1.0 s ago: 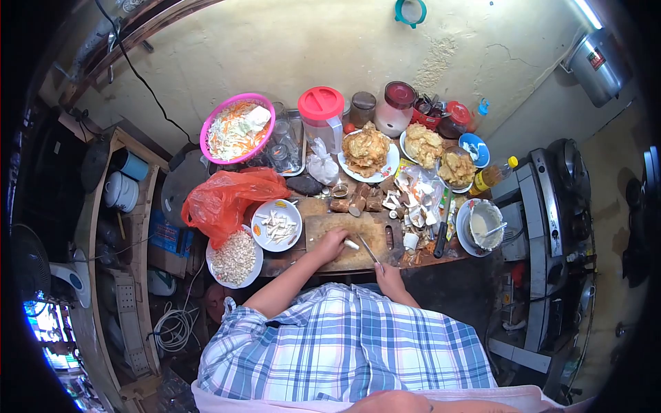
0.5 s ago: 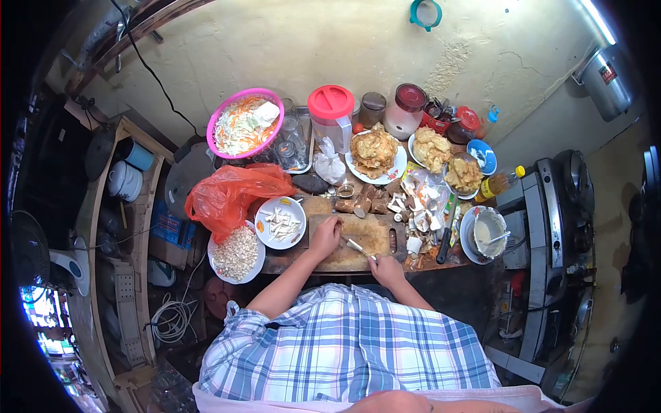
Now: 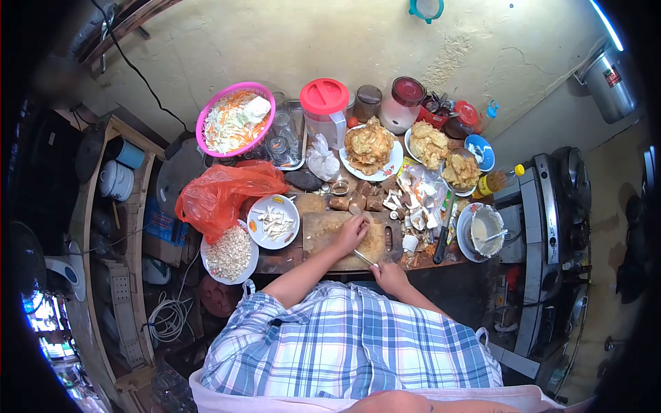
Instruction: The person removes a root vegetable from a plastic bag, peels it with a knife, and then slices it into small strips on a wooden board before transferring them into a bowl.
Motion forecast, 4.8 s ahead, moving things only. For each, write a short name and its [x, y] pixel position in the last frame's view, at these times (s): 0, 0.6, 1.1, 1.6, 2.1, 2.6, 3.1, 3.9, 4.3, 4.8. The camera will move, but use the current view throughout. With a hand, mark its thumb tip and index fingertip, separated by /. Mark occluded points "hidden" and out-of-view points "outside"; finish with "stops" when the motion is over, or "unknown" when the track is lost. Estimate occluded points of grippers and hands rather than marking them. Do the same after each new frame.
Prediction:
kitchen knife with steel blade: [366, 259] [368, 261] [367, 264] [363, 260] [372, 261] [385, 260] [378, 259] [375, 261] [371, 257] [380, 263]
peeled white root vegetable piece: hidden hidden hidden hidden [354, 255] [351, 255] [347, 254] [345, 247] [269, 216] [275, 222]
left hand: [368, 228]/[366, 223] [372, 233]/[368, 230] [372, 235]/[367, 232] [359, 231]/[358, 227] [352, 257]/[359, 234] [354, 253]/[357, 247] [333, 247]/[333, 248] [340, 250]/[338, 248] [268, 220]/[265, 213] [275, 227]/[275, 221]
right hand: [372, 266]/[379, 271] [373, 268]/[382, 270] [374, 273]/[384, 272] [369, 274]/[378, 275] [383, 274]/[389, 275] [391, 273]/[400, 272] [382, 271]/[390, 270] [380, 277]/[388, 276] [378, 275]/[387, 273] [389, 279]/[396, 274]

